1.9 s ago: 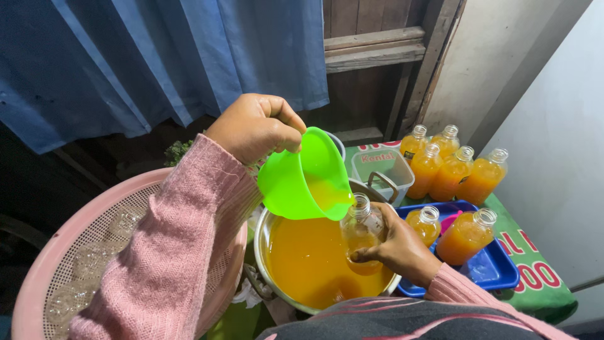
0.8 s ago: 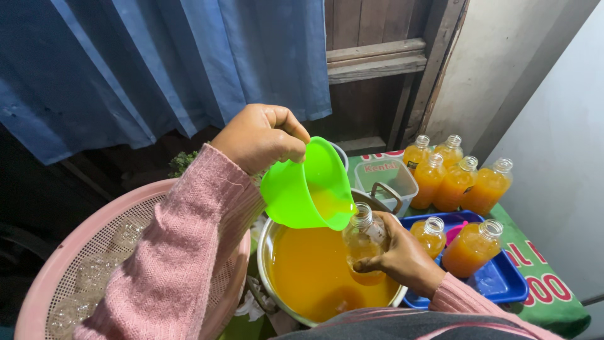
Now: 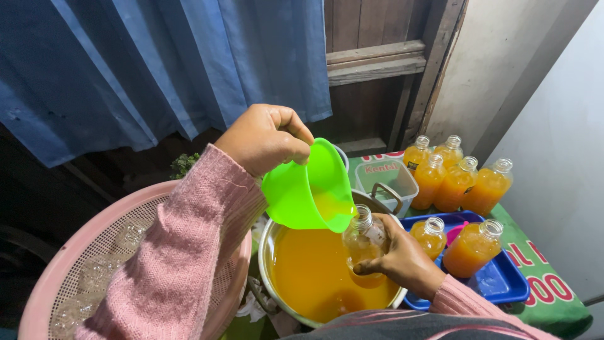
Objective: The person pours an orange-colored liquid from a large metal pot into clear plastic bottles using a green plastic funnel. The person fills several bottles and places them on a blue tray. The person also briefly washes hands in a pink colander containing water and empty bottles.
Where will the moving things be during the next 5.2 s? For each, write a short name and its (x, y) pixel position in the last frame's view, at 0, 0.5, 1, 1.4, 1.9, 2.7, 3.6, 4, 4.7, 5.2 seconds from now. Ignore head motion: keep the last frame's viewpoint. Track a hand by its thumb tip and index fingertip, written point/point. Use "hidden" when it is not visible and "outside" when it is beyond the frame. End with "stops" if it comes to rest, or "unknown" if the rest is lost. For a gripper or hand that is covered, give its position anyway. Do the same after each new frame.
green plastic measuring cup: (308, 188) (307, 189) (309, 190) (310, 190) (312, 190) (315, 190) (323, 193) (331, 195) (342, 198) (300, 192)
clear plastic bottle: (365, 246) (365, 246) (365, 247) (364, 248) (364, 248) (365, 249) (364, 250) (364, 250) (364, 250) (376, 237)
left hand: (307, 155)/(311, 146) (307, 155)/(309, 148) (310, 157)/(312, 148) (311, 157)/(313, 150) (315, 157)/(317, 150) (322, 159)/(325, 150) (333, 167)/(338, 156) (340, 169)/(347, 154) (352, 180)/(363, 157) (289, 168)/(288, 160)
right hand: (353, 268)/(364, 220) (354, 269)/(364, 221) (353, 270)/(363, 222) (353, 270)/(363, 223) (353, 271)/(363, 223) (353, 272)/(362, 224) (352, 273)/(362, 224) (353, 273)/(363, 224) (355, 275)/(362, 224) (364, 255)/(384, 214)

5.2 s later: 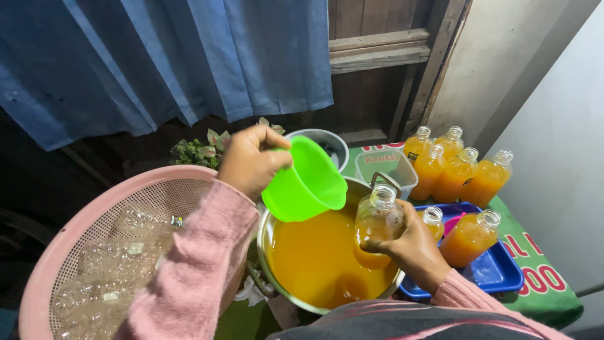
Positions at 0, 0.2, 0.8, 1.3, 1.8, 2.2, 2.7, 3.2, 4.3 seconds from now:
green plastic measuring cup: (302, 181) (304, 206) (298, 225) (319, 243) (312, 216) (303, 190) (311, 182) (314, 179) (315, 178)
clear plastic bottle: (377, 228) (380, 224) (385, 227) (387, 225) (385, 227) (379, 234) (372, 238) stops
left hand: (290, 157)/(290, 148) (299, 190)/(296, 181) (308, 251)/(314, 239) (311, 237)/(309, 227) (277, 201)/(280, 193) (264, 166)/(269, 154) (277, 149)/(284, 138) (289, 143)/(298, 136) (301, 143)/(305, 136)
right hand: (365, 245)/(386, 204) (367, 239)/(389, 201) (371, 241)/(392, 204) (373, 241)/(394, 204) (371, 241)/(390, 205) (365, 250)/(383, 209) (359, 257)/(373, 211) (359, 263)/(369, 211) (359, 263)/(369, 210)

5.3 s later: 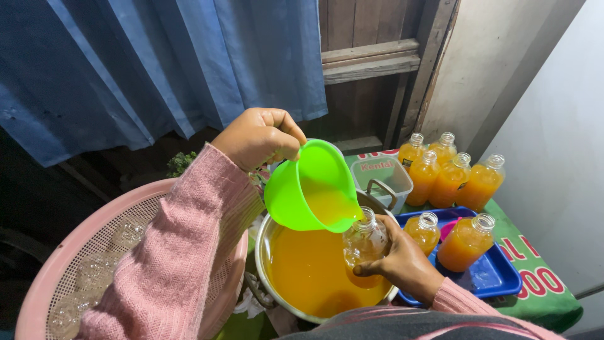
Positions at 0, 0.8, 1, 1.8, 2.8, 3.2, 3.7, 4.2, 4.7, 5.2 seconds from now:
green plastic measuring cup: (310, 187) (308, 187) (308, 188) (307, 188) (307, 189) (308, 187) (310, 186) (313, 187) (317, 187) (322, 189)
left hand: (296, 152)/(302, 146) (298, 151)/(302, 146) (301, 152)/(303, 145) (302, 153)/(302, 147) (300, 153)/(304, 146) (304, 151)/(304, 145) (307, 151)/(309, 145) (317, 153)/(317, 146) (325, 156)/(325, 148) (332, 158)/(331, 149)

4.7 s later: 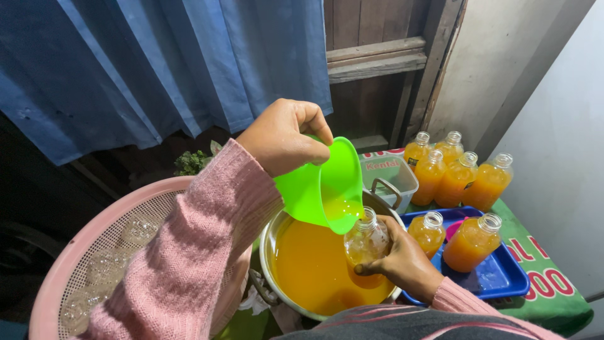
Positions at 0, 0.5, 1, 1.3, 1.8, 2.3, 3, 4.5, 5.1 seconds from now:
green plastic measuring cup: (319, 186) (324, 188) (324, 188) (326, 188) (330, 189) (344, 194) (331, 182) (304, 238) (304, 244)
clear plastic bottle: (367, 246) (367, 247) (366, 247) (366, 248) (364, 247) (365, 247) (370, 246) (384, 229) (381, 233)
left hand: (327, 155)/(327, 147) (334, 157)/(333, 148) (335, 159)/(336, 149) (332, 161)/(336, 150) (334, 163)/(342, 148) (350, 182)/(361, 160) (328, 158)/(334, 145) (305, 244)/(305, 231) (310, 260)/(314, 249)
right hand: (358, 271)/(364, 223) (357, 271)/(363, 223) (356, 270)/(363, 222) (355, 271)/(362, 222) (355, 271)/(362, 223) (355, 271)/(362, 222) (359, 267)/(369, 219) (373, 245)/(389, 208) (371, 247)/(387, 213)

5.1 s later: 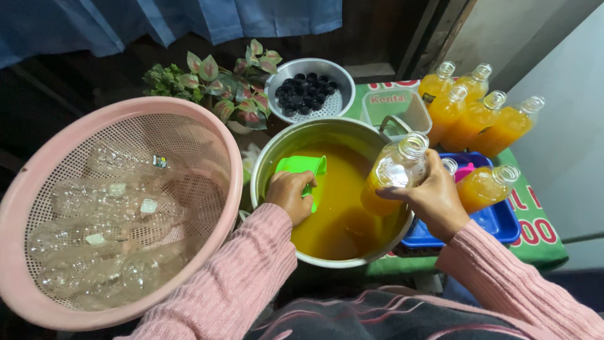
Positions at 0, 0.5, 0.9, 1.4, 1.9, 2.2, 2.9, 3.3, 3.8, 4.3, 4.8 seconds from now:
green plastic measuring cup: (302, 179) (319, 183) (329, 169) (315, 126) (337, 105) (338, 108) (341, 112) (337, 113) stops
clear plastic bottle: (394, 176) (397, 175) (404, 174) (396, 176) (386, 180) (386, 180) (387, 184) (386, 185) stops
left hand: (308, 197)/(313, 186) (315, 189)/(312, 177) (305, 160)/(303, 149) (270, 97)/(273, 85) (294, 57)/(300, 38) (303, 58)/(309, 42) (320, 62)/(323, 46) (322, 62)/(325, 50) (323, 66)/(326, 54) (328, 64)/(331, 54) (329, 63)/(332, 53)
right hand: (382, 190)/(404, 153) (384, 190)/(403, 154) (391, 189)/(411, 153) (384, 196)/(404, 149) (372, 200)/(390, 149) (373, 202)/(390, 147) (371, 204)/(392, 150) (372, 207)/(389, 153) stops

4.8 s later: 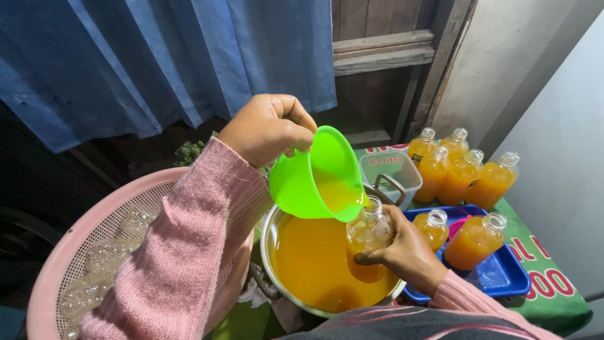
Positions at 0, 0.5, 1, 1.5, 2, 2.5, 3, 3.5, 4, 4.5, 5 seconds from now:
green plastic measuring cup: (315, 177) (315, 177) (315, 177) (315, 178) (312, 192) (313, 197) (316, 198) (316, 198) (316, 197) (311, 163) (305, 154)
clear plastic bottle: (369, 239) (369, 239) (369, 240) (368, 241) (366, 250) (365, 255) (365, 254) (364, 256) (362, 255) (357, 219) (350, 212)
left hand: (307, 142)/(309, 135) (308, 141)/(311, 135) (311, 142)/(312, 136) (312, 143)/(313, 137) (308, 158)/(310, 153) (312, 169)/(314, 162) (320, 170)/(320, 162) (320, 170)/(320, 161) (318, 170)/(320, 162) (311, 136)/(313, 127) (308, 128)/(310, 117)
right hand: (358, 259)/(370, 211) (357, 259)/(369, 211) (355, 257)/(370, 212) (357, 260)/(369, 213) (353, 269)/(363, 222) (354, 274)/(364, 228) (355, 274)/(365, 229) (353, 275)/(363, 230) (350, 275)/(360, 229) (346, 237)/(355, 194) (341, 229)/(353, 184)

